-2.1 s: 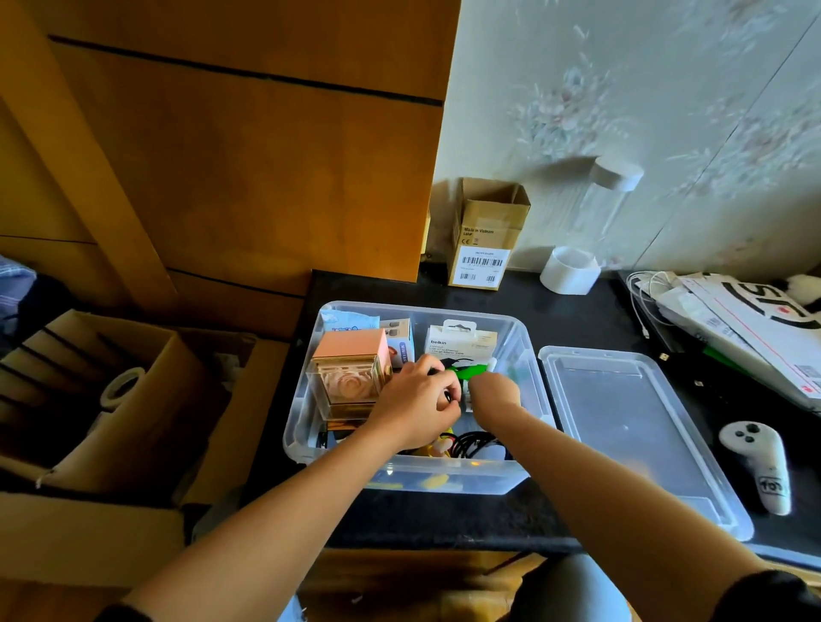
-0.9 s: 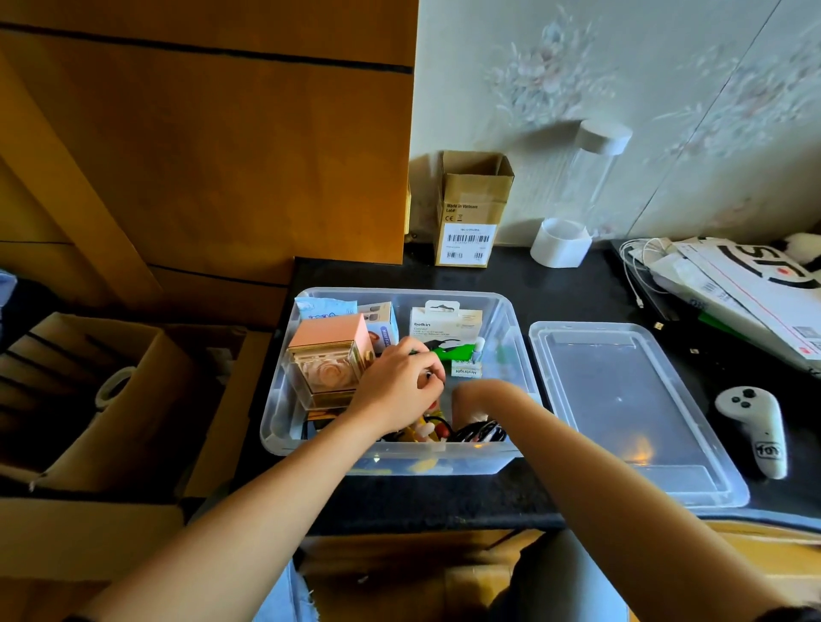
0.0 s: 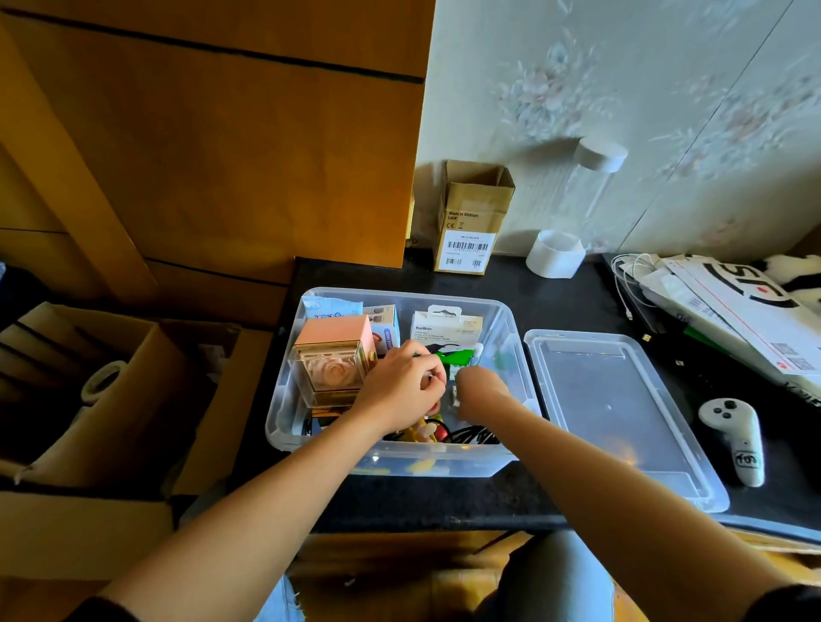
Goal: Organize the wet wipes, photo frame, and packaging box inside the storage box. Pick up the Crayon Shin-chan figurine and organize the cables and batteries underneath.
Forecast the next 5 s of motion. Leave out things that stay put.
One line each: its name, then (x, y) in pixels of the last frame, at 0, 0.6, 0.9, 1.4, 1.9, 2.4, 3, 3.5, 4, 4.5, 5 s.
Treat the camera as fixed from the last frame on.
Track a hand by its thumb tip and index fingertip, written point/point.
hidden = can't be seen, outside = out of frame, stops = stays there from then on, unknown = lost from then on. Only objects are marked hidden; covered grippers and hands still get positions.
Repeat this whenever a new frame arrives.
Crayon Shin-chan figurine: (430, 409) (428, 409) (429, 409) (430, 421) (429, 442) (446, 403) (358, 298) (303, 298) (292, 295) (357, 317) (346, 320)
large coiled black cable: (471, 435) (471, 435) (471, 435) (471, 435) (471, 435) (489, 431) (463, 384) (406, 303) (362, 356) (357, 368) (357, 356)
left hand: (438, 373)/(442, 381) (440, 373)/(443, 380) (440, 372)/(443, 380) (440, 383)/(444, 389) (447, 420)/(447, 411) (467, 418)/(464, 359) (370, 281)/(354, 255) (287, 286)/(287, 275) (277, 272)/(289, 258) (377, 308)/(344, 261) (360, 305)/(321, 273)
right hand: (461, 405)/(463, 394) (460, 418)/(463, 405) (477, 395)/(469, 386) (463, 420)/(467, 404) (457, 465)/(460, 449) (472, 439)/(458, 452) (445, 375)/(447, 382) (422, 269)/(414, 274) (377, 330)/(378, 349) (386, 354)/(380, 347) (438, 456)/(453, 457)

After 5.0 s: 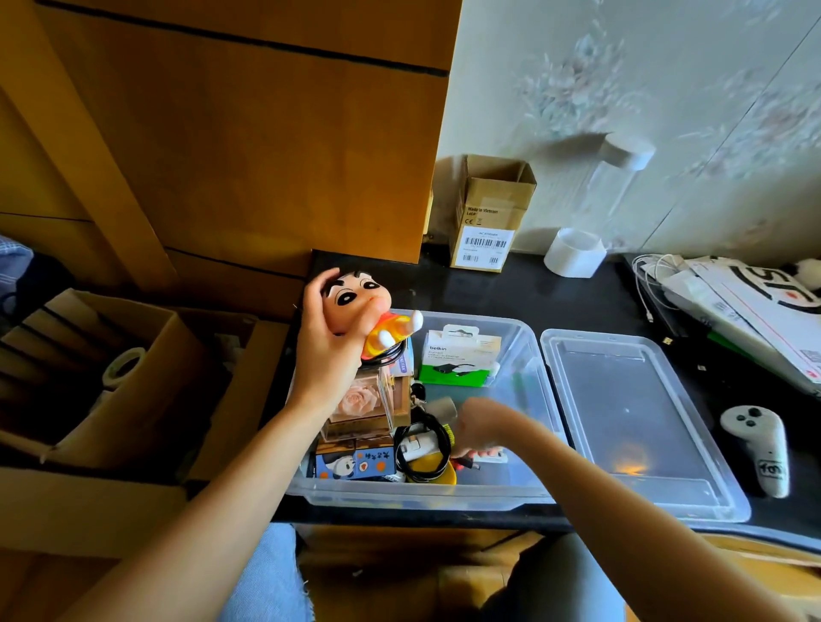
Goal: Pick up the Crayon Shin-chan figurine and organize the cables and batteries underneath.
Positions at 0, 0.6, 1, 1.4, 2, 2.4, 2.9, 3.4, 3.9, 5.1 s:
Crayon Shin-chan figurine: (366, 314) (364, 318) (346, 307) (353, 273) (368, 309) (367, 310) (365, 311) (363, 314) (364, 315) (370, 320)
small coiled black cable: (423, 449) (430, 445) (432, 322) (389, 341) (402, 356) stops
white battery: hidden hidden (393, 476) (393, 476) (393, 476) (402, 482) (440, 461) (473, 443) hidden hidden
left hand: (380, 299)/(342, 267) (378, 304)/(342, 270) (341, 288)/(321, 272) (355, 255)/(350, 247) (381, 296)/(349, 264) (375, 297)/(346, 265) (375, 300)/(347, 267) (372, 302)/(344, 269) (371, 305)/(345, 270) (379, 308)/(354, 273)
right hand: (452, 453)/(467, 454) (440, 428)/(454, 443) (446, 323)/(446, 338) (387, 338)/(399, 346) (401, 470)/(397, 466) (384, 478)/(397, 463) (503, 464)/(521, 458) (491, 437)/(487, 427) (464, 402)/(458, 412) (455, 399)/(469, 396)

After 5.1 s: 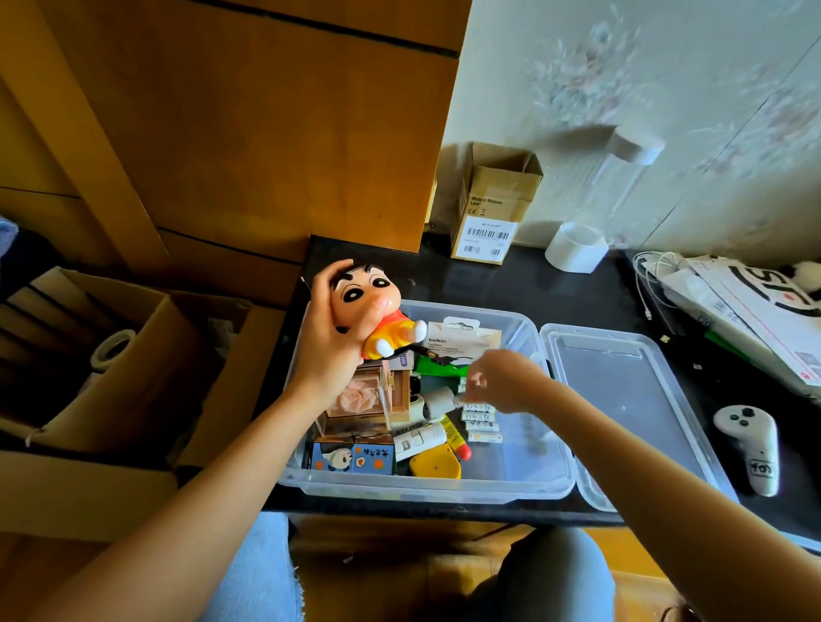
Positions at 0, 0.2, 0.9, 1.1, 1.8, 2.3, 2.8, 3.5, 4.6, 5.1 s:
white battery: hidden hidden hidden hidden hidden hidden hidden hidden (432, 366) (484, 452)
right hand: (455, 392)/(469, 389) (476, 442)/(483, 424) (488, 441)/(484, 421) (493, 434)/(483, 412) (487, 441)/(456, 391) (487, 453)/(449, 408) (480, 417)/(458, 380) (425, 369)/(419, 366) (415, 369)/(418, 379) (481, 435)/(485, 422)

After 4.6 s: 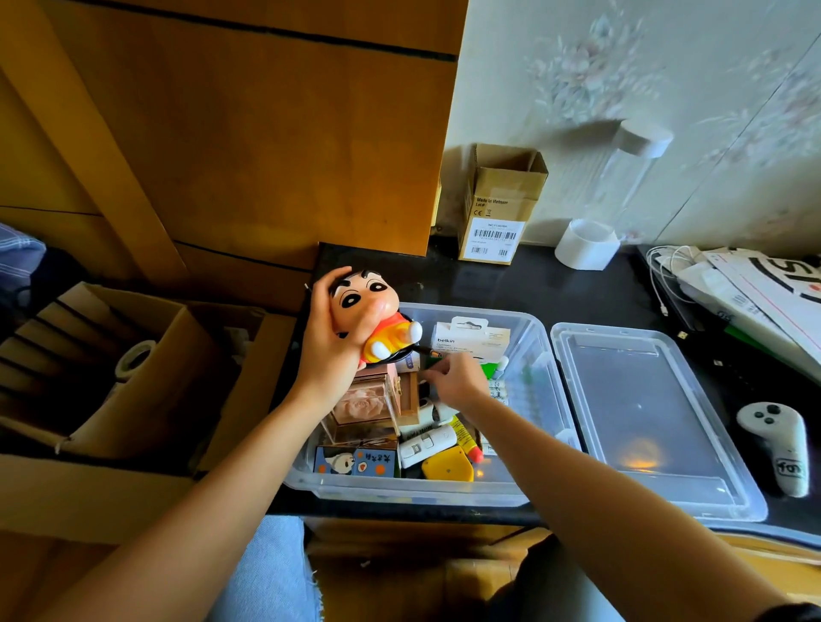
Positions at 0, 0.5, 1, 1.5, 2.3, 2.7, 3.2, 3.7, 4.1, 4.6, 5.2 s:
white battery: (440, 368) (494, 454) (499, 472) (500, 466) (500, 466) (500, 466) (500, 466) (500, 466) (500, 466) hidden hidden
white battery: hidden hidden hidden hidden hidden hidden hidden (428, 377) (487, 458) (497, 472) (501, 473)
right hand: (423, 372)/(427, 381) (491, 437)/(495, 424) (499, 452)/(498, 427) (485, 429)/(489, 416) (428, 380)/(422, 374) (424, 383)/(421, 387) (416, 379)/(416, 379) (430, 370)/(434, 369) (482, 443)/(495, 438) (498, 457)/(495, 430) (477, 451)/(504, 441)

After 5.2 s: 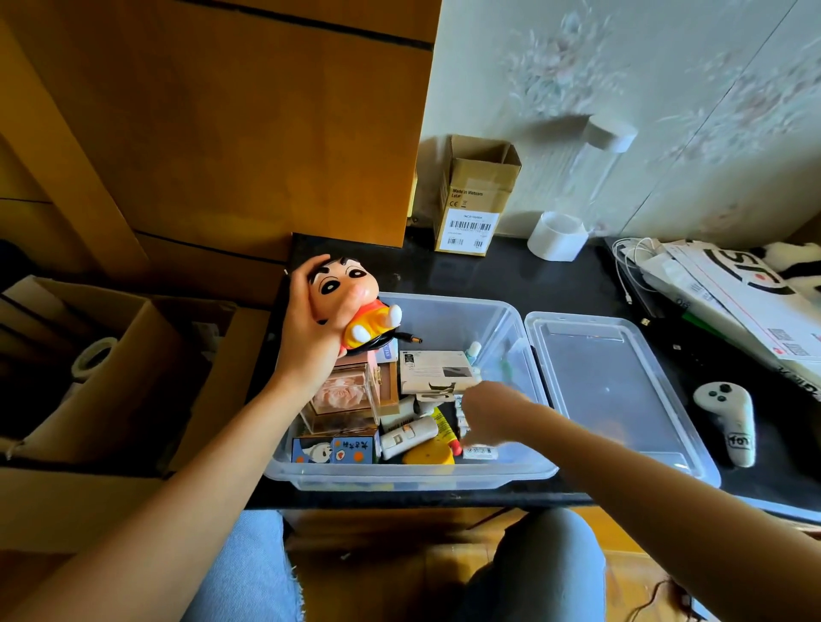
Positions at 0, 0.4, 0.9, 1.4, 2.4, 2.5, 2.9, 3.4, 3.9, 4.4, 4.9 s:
white and green packaging box: (439, 373) (433, 342) (436, 340) (424, 347) (449, 338) stops
flat yellow case: (427, 454) (427, 454) (427, 454) (427, 454) (427, 454) (427, 454) (427, 454) (427, 454) (405, 454) stops
right hand: (457, 436)/(482, 426) (452, 338)/(467, 323) (452, 327)/(454, 314) (428, 342)/(407, 315) (483, 463)/(494, 456) (486, 454)/(492, 460) (487, 459)/(484, 436) (462, 463)/(452, 461) (452, 461)/(450, 471) (473, 446)/(455, 459) (466, 443)/(452, 455)

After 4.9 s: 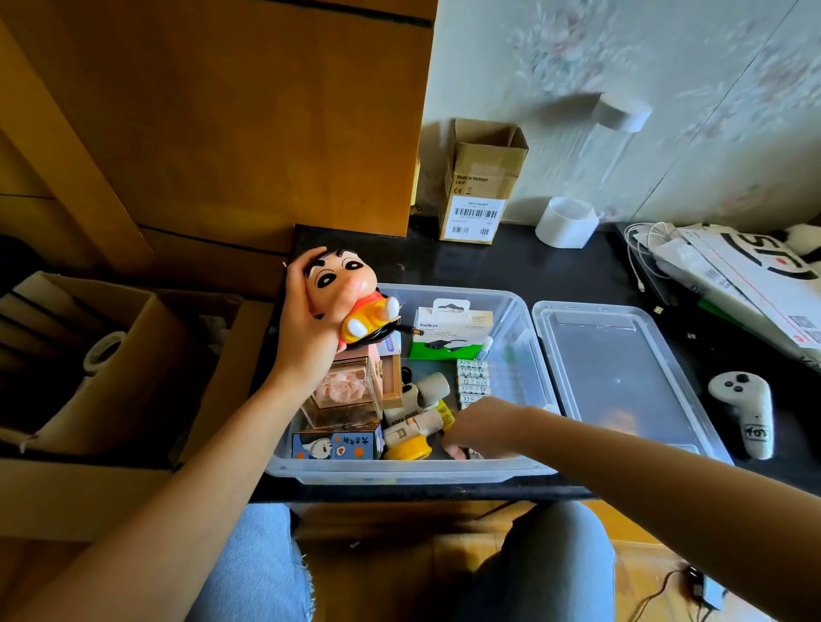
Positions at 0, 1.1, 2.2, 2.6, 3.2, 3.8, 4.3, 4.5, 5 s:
yellow glue stick with red cap: (449, 427) (457, 444) stops
white battery: hidden hidden hidden hidden hidden hidden (452, 373) (458, 387) (475, 426)
right hand: (471, 436)/(457, 448) (423, 389)/(417, 390) (393, 372)/(390, 372) (394, 370)/(387, 370) (393, 380)/(385, 375) (408, 364)/(408, 375) (472, 370)/(477, 371) (490, 392)/(500, 396) (498, 414)/(493, 418)

